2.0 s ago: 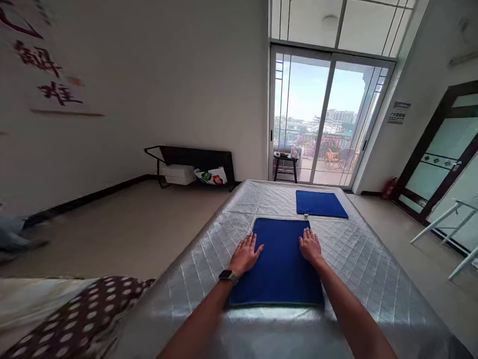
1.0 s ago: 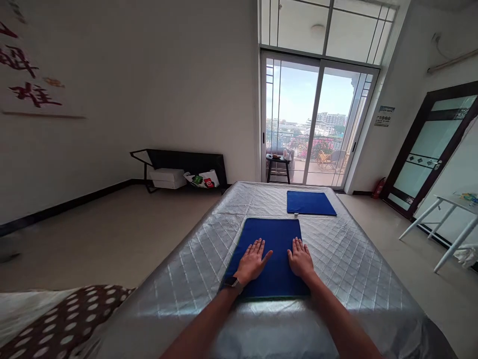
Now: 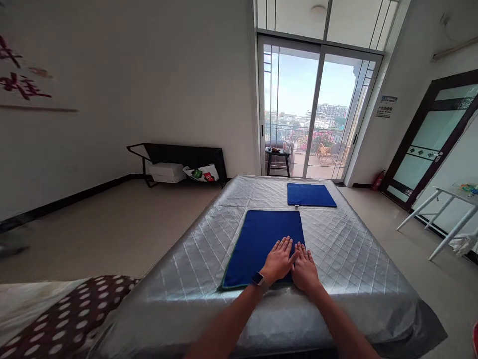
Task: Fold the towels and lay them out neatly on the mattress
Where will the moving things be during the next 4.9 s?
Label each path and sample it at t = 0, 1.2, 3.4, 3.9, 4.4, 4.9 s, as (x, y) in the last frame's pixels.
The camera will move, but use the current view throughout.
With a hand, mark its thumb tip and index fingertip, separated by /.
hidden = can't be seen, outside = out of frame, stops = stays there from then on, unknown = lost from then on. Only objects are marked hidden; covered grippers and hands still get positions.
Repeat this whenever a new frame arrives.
blue towel: (267, 245) (269, 246) (289, 251) (311, 279) (319, 292) (315, 195)
left hand: (294, 253)/(293, 240) (263, 271)/(263, 256) (260, 295)/(280, 289) (246, 264)/(241, 254) (236, 246)/(226, 241) (285, 165)/(281, 166)
right hand: (290, 260)/(293, 245) (291, 265)/(294, 250) (340, 222)/(340, 221) (384, 242)/(381, 233) (422, 255)/(417, 246) (357, 169)/(355, 169)

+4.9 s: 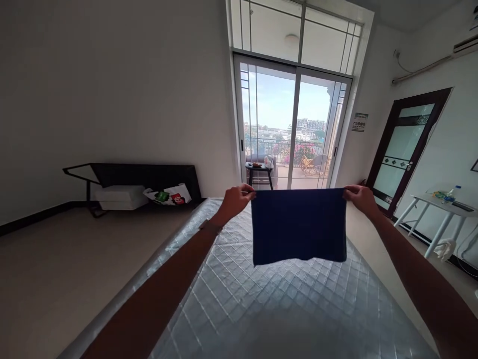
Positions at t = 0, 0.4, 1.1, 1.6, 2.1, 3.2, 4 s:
blue towel: (299, 225) (295, 195) (294, 217) (292, 218) (291, 218) outside (260, 270)
blue towel with white tag: (294, 220) (294, 220) hidden hidden (291, 222) outside (259, 277)
left hand: (259, 191)/(254, 192) (266, 205)/(267, 205) (276, 235)/(278, 227) (278, 236)/(277, 228) (272, 235)/(274, 232) (173, 310)/(175, 313) (202, 313)/(212, 311)
right hand: (344, 190)/(341, 189) (329, 202)/(326, 198) (323, 228)/(321, 224) (315, 232)/(314, 228) (319, 230)/(316, 231) (344, 292)/(348, 287) (310, 289)/(301, 286)

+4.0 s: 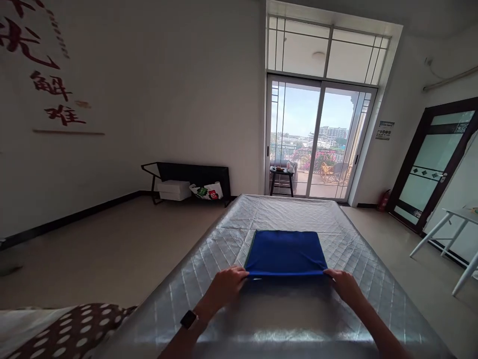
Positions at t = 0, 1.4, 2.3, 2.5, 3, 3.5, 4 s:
blue towel: (286, 253) (284, 279) (286, 282) (282, 285) stops
left hand: (245, 275)/(250, 278) (258, 280)/(253, 264) (279, 256)/(275, 247) (260, 253)/(255, 244) (260, 255)/(255, 246) (291, 253)/(288, 245) (263, 249)/(258, 242)
right hand: (328, 275)/(320, 273) (308, 278)/(309, 265) (302, 259)/(306, 249) (301, 256)/(304, 248) (305, 251)/(307, 242) (305, 251)/(307, 243) unknown

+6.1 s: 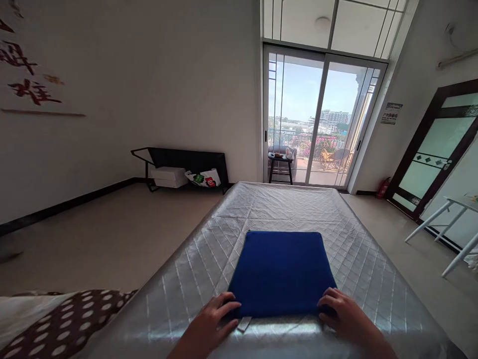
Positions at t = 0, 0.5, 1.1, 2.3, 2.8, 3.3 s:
blue towel: (282, 271) (283, 270) (294, 279) (341, 317) (333, 283) (318, 178)
blue towel with white tag: hidden (283, 275) (294, 285) (341, 317) (333, 283) (317, 180)
left hand: (235, 317)/(240, 307) (229, 308)/(240, 306) (228, 307)/(237, 315) (224, 280)/(243, 282) (273, 233)/(277, 242) (286, 173)/(289, 173)
right hand: (322, 311)/(315, 306) (331, 300)/(323, 301) (364, 286)/(353, 288) (470, 295)/(429, 281) (405, 242)/(392, 244) (346, 177)/(345, 174)

